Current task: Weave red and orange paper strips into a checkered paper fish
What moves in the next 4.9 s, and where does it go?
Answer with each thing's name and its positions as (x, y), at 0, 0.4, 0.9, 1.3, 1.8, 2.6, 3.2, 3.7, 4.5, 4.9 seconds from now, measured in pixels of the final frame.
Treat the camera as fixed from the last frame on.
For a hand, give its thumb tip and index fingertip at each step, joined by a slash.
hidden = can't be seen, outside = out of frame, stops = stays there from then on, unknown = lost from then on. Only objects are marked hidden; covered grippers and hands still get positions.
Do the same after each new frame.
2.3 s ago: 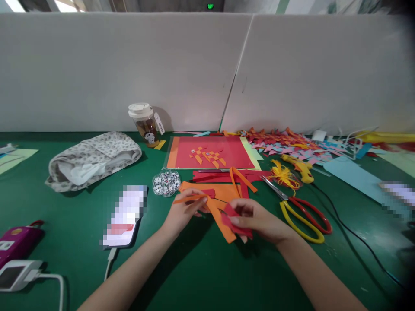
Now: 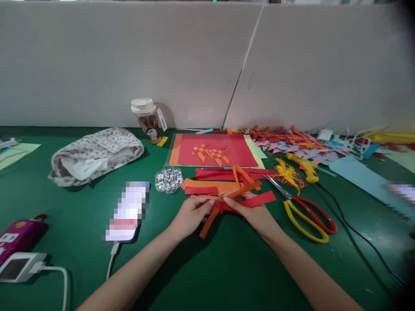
folded red paper strip: (243, 204) (231, 205) (226, 202) (242, 202) (234, 210) (231, 212) (231, 206) (224, 207) (183, 180) (192, 182)
folded orange paper strip: (214, 213) (212, 214) (228, 222) (232, 223) (226, 227) (226, 225) (219, 228) (212, 228) (189, 204) (198, 203)
left hand: (214, 200)/(219, 202) (204, 191)/(206, 196) (201, 183)/(206, 188) (232, 214)/(227, 205) (225, 210)/(222, 206) (214, 196)/(219, 207) (220, 203)/(217, 206) (221, 206)/(220, 210) (196, 181)/(194, 189) (204, 187)/(203, 195)
right hand: (226, 198)/(224, 195) (228, 201)/(229, 196) (229, 200)/(231, 197) (229, 199)/(230, 197) (224, 203)/(223, 199) (227, 209)/(232, 217) (224, 204)/(228, 209) (224, 209)/(223, 199) (236, 194)/(238, 196) (227, 203)/(229, 206)

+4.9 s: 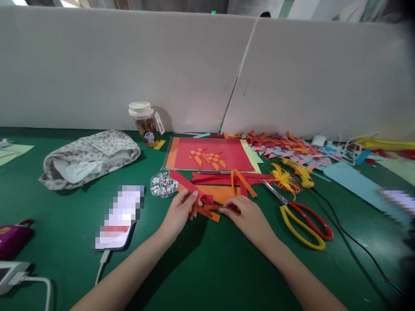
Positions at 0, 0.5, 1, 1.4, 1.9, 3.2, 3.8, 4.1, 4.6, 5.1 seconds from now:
folded red paper strip: (188, 186) (208, 196) (196, 190) (196, 190) (200, 196) (196, 196) (204, 200) (198, 198) stops
folded orange paper strip: (193, 207) (207, 215) (198, 210) (209, 214) (218, 222) (210, 215) (210, 212) (177, 209) stops
folded orange paper strip: (224, 208) (229, 200) (225, 220) (226, 215) (226, 213) (217, 206) (243, 174) (218, 196) (205, 193) (209, 196)
left hand: (200, 190)/(198, 199) (216, 207)/(212, 219) (216, 211)/(210, 194) (212, 204)/(209, 197) (216, 214)/(213, 201) (213, 208)/(210, 204) (206, 215)/(200, 199) (219, 212)/(218, 204) (216, 206)/(209, 214) (218, 212)/(212, 212)
right hand: (223, 207)/(225, 210) (235, 193)/(236, 197) (219, 216)/(212, 196) (223, 213)/(213, 197) (224, 200)/(223, 205) (229, 196)/(231, 201) (256, 184)/(257, 190) (226, 201)/(227, 206) (261, 207)/(265, 212) (299, 228)/(301, 221)

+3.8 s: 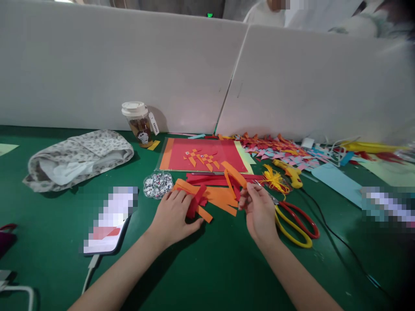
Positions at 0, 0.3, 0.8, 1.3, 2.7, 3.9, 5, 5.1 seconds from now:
scissors with red and yellow handles: (284, 213) (284, 213) (284, 213) (279, 217) (226, 214) (245, 247) (237, 252) (236, 253)
folded red paper strip: (196, 201) (188, 202) stops
folded orange paper strip: (203, 213) (170, 210) stops
folded orange paper strip: (235, 175) (210, 197) (198, 194) (202, 197) (216, 222) (205, 208) (208, 214) (209, 215)
left hand: (199, 217)/(193, 200) (211, 213)/(210, 205) (208, 207)/(202, 215) (210, 213)/(204, 213) (222, 230)/(216, 232) (214, 216)/(209, 223) (218, 226)/(216, 224) (218, 225)/(215, 224)
right hand: (247, 185)/(248, 191) (218, 202)/(219, 207) (252, 207)/(256, 212) (287, 227)/(290, 220) (210, 216)/(230, 207) (238, 244)/(248, 235) (230, 254)/(244, 245) (229, 253)/(243, 244)

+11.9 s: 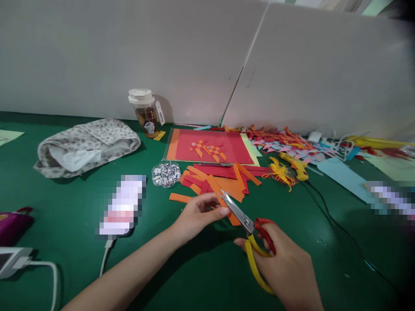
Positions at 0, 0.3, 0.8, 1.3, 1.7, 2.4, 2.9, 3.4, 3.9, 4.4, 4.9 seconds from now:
scissors with red and yellow handles: (253, 233) (256, 235) (269, 234) (259, 229) (259, 231) (251, 239) stops
folded orange paper strip: (222, 200) (217, 201) (218, 203) (224, 208) (226, 206) (232, 216) (234, 219) stops
left hand: (230, 211)/(230, 203) (224, 203)/(225, 193) (224, 206)/(222, 189) (230, 210)/(225, 200) (227, 205)/(218, 199) (229, 208)/(220, 202) (230, 211)/(222, 202) (232, 214)/(224, 205) stops
right hand: (238, 237)/(255, 232) (240, 239)/(259, 232) (242, 233)/(253, 236) (237, 225)/(246, 226) (237, 234)/(251, 226) (239, 251)/(251, 229) (240, 256)/(249, 233) (235, 254)/(248, 232) (239, 256)/(250, 234) (235, 247)/(251, 233) (239, 254)/(249, 236)

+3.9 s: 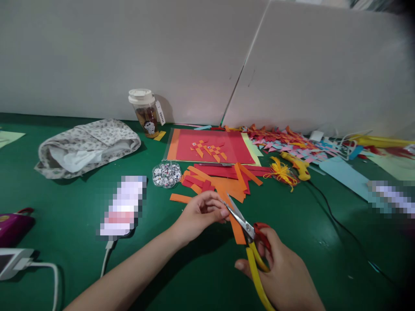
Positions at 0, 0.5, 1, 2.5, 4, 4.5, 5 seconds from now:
scissors with red and yellow handles: (253, 240) (252, 239) (253, 242) (264, 214) (270, 214) stops
folded orange paper strip: (235, 221) (235, 222) (235, 222) (225, 207) (230, 217) (231, 219) (236, 198)
left hand: (231, 212)/(223, 204) (233, 216)/(226, 208) (232, 214)/(225, 207) (226, 205)/(217, 200) (229, 217)/(223, 207) (230, 218)/(222, 208) (217, 201)/(219, 199)
right hand: (240, 257)/(252, 235) (237, 248)/(252, 234) (240, 255)/(251, 237) (266, 217)/(273, 212) (236, 211)/(245, 215) (361, 243)/(319, 203) (237, 207)/(238, 204)

